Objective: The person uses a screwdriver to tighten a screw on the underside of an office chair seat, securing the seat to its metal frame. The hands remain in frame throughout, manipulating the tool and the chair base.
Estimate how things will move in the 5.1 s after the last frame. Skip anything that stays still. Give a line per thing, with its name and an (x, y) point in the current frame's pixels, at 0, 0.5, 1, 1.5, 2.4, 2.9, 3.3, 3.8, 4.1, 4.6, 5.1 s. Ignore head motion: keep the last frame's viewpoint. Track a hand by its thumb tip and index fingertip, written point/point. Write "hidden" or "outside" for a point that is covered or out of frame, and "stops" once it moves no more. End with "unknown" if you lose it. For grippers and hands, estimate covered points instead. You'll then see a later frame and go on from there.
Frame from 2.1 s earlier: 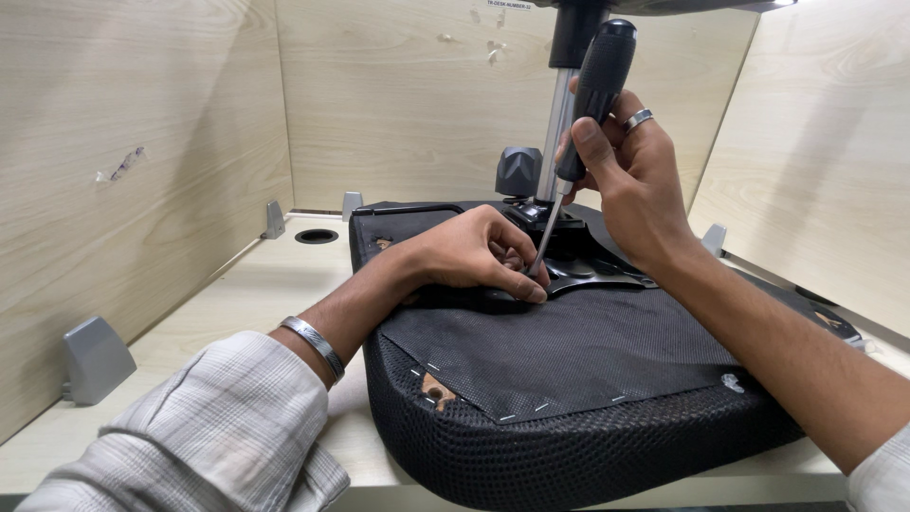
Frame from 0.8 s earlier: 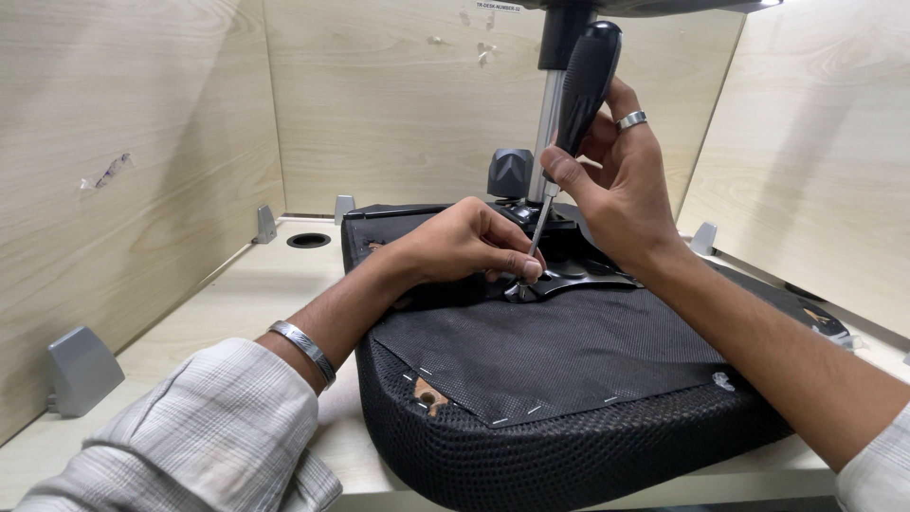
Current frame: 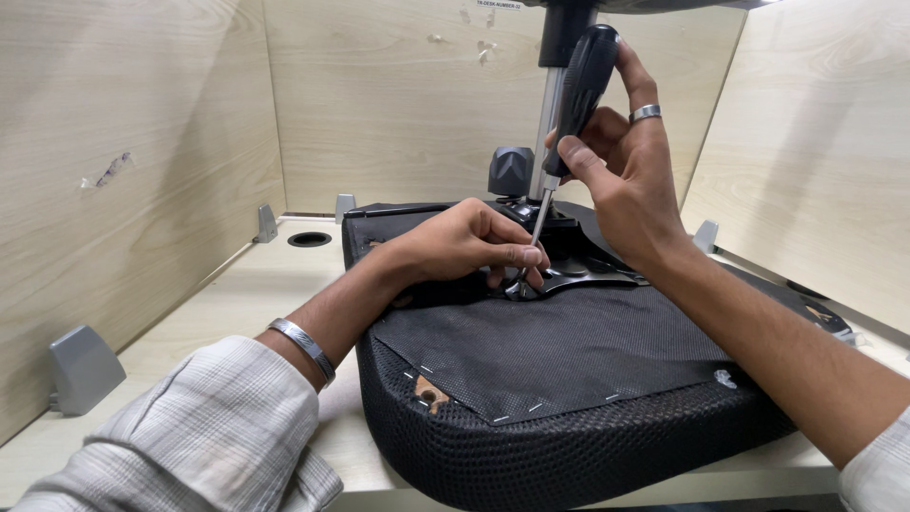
black-handled screwdriver: (572, 124) (531, 128) (532, 128) (558, 121) (575, 139) (587, 128) stops
left hand: (539, 256)/(543, 265) (537, 268)/(529, 269) (542, 271)/(532, 271) (544, 253)/(548, 257) (533, 268)/(530, 265) (533, 253)/(533, 251) (534, 249)/(540, 247) (536, 242)/(544, 244) (537, 242)/(546, 244) (540, 247)/(548, 246) (538, 244)/(545, 253)
right hand: (566, 146)/(622, 51) (549, 159)/(565, 71) (531, 159)/(560, 79) (550, 152)/(589, 58) (539, 152)/(588, 71) (555, 137)/(603, 64) (563, 127)/(604, 61) (570, 123)/(629, 52) (567, 124)/(622, 53) (575, 120)/(627, 52) (571, 124)/(613, 50)

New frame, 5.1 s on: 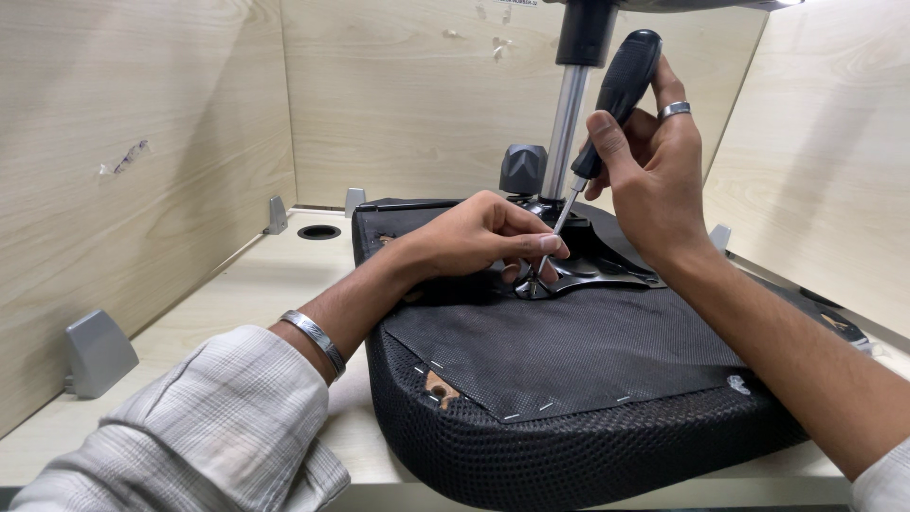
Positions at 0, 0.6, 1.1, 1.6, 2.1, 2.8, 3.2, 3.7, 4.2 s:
black-handled screwdriver: (607, 121) (596, 119) (585, 116) (618, 121) (608, 116) (603, 116) stops
left hand: (554, 242)/(560, 252) (551, 248)/(564, 250) (551, 252)/(553, 252) (550, 250)/(554, 248) (551, 253)/(555, 249) (552, 259)/(558, 262) (550, 266)/(546, 270) (556, 262)/(543, 275) (556, 263)/(550, 269)
right hand: (592, 121)/(638, 48) (576, 138)/(625, 51) (567, 148)/(606, 52) (572, 137)/(607, 61) (580, 131)/(597, 77) (586, 127)/(587, 79) (555, 144)/(578, 91) (555, 143)/(595, 84) (560, 147)/(623, 65)

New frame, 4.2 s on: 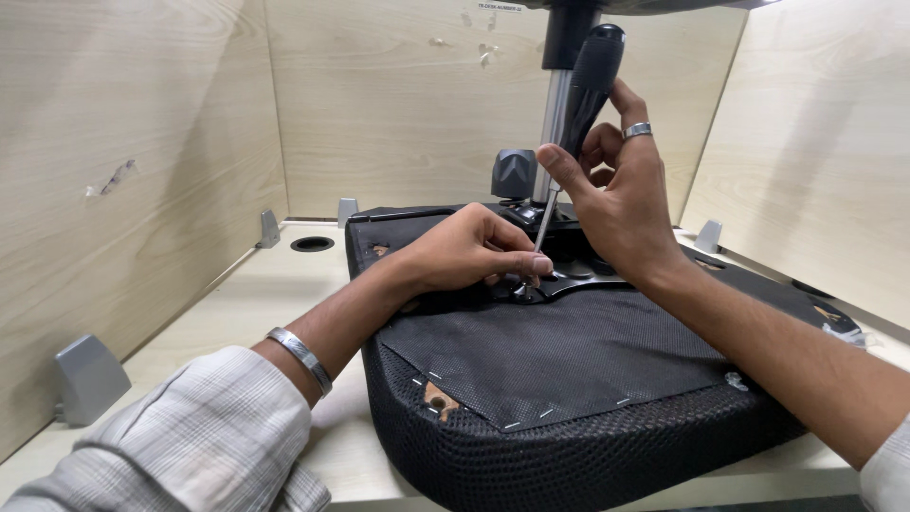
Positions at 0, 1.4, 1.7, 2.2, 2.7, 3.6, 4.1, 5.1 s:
left hand: (545, 269)/(540, 275) (540, 254)/(540, 264) (541, 254)/(543, 264) (542, 251)/(543, 263) (541, 252)/(540, 262) (539, 275)/(539, 273) (546, 254)/(556, 254) (541, 258)/(546, 261)
right hand: (542, 155)/(600, 73) (536, 161)/(585, 72) (538, 161)/(586, 74) (550, 150)/(594, 71) (559, 145)/(594, 69) (547, 150)/(609, 51) (566, 153)/(591, 52) (543, 149)/(580, 72)

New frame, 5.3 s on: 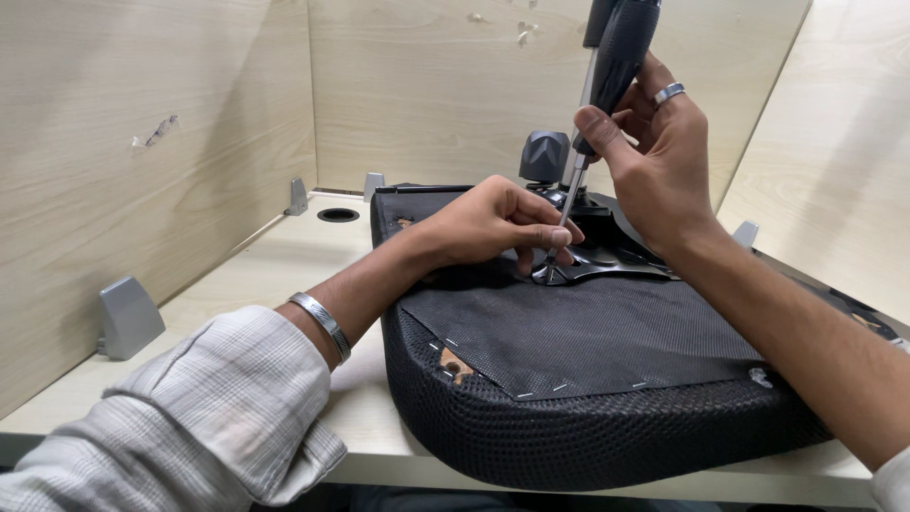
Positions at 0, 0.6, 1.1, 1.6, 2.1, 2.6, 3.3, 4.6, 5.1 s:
black-handled screwdriver: (604, 98) (589, 92) (603, 98) (614, 96) (617, 97) (610, 97) (583, 94) (636, 86) (635, 86)
left hand: (566, 234)/(577, 234) (566, 221)/(571, 227) (564, 231)/(573, 229) (565, 226)/(580, 233) (564, 231)/(576, 240) (562, 232)/(571, 242) (566, 242)/(566, 244) (558, 278)/(567, 257) (559, 282)/(560, 271)
right hand: (578, 113)/(607, 37) (571, 131)/(599, 49) (596, 127)/(629, 37) (586, 114)/(597, 81) (583, 111)/(598, 90) (586, 114)/(594, 81) (580, 129)/(581, 97) (608, 102)/(602, 71) (605, 104)/(597, 79)

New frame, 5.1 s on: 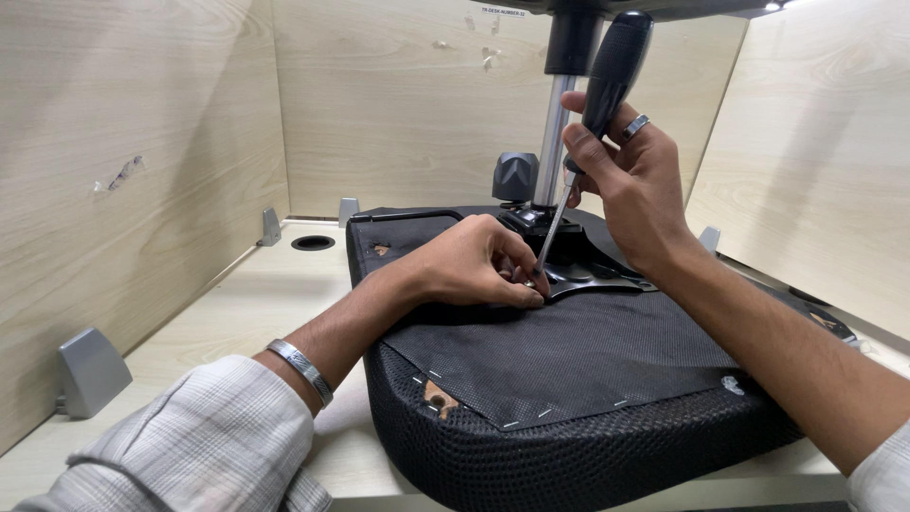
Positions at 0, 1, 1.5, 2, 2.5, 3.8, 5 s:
black-handled screwdriver: (596, 117) (583, 122) (569, 120) (574, 125) (578, 126) stops
left hand: (538, 305)/(538, 293) (541, 306)/(517, 290) (548, 285)/(538, 279) (544, 272)/(543, 270) (545, 256)/(555, 261) (539, 270)/(539, 263) (544, 254)/(550, 263)
right hand: (569, 134)/(561, 110) (563, 140)/(567, 95) (552, 148)/(551, 100) (552, 152)/(569, 101) (568, 155)/(623, 54) (554, 147)/(635, 56) (568, 136)/(579, 76)

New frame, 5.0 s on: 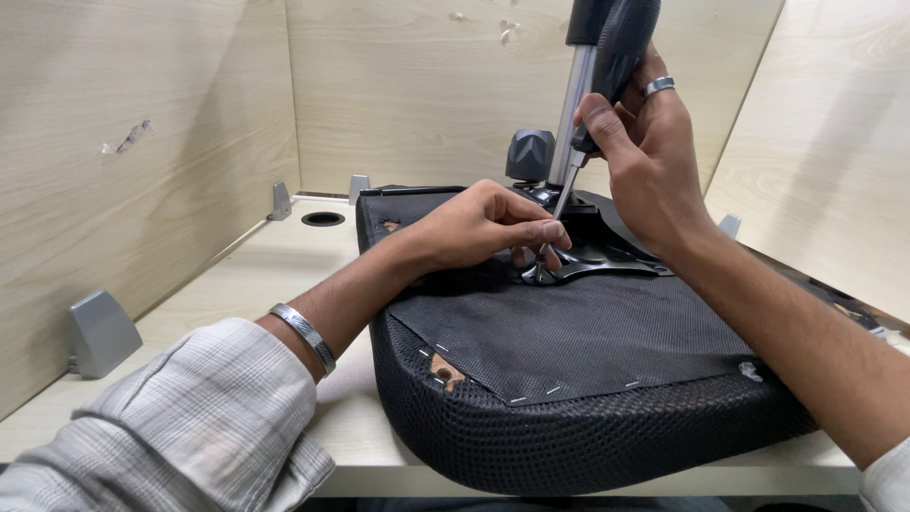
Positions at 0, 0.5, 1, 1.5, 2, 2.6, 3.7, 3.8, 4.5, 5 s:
black-handled screwdriver: (604, 97) (597, 94) (592, 94) (585, 96) (592, 96) (594, 98) (647, 102) (649, 102) (659, 97) (642, 97)
left hand: (557, 231)/(562, 241) (557, 237)/(553, 243) (552, 233)/(556, 231) (554, 228)/(565, 223) (552, 237)/(552, 232) (557, 240)/(564, 229) (552, 242)/(558, 234) (551, 241)/(556, 232) (548, 289)/(531, 268) (543, 283)/(527, 270)
right hand: (588, 106)/(603, 41) (563, 129)/(661, 5) (555, 127)/(634, 14) (576, 123)/(613, 32) (564, 127)/(597, 48) (569, 121)/(573, 96) (589, 108)/(608, 50) (592, 101)/(596, 77) (643, 74)/(603, 117) (619, 88)/(583, 110)

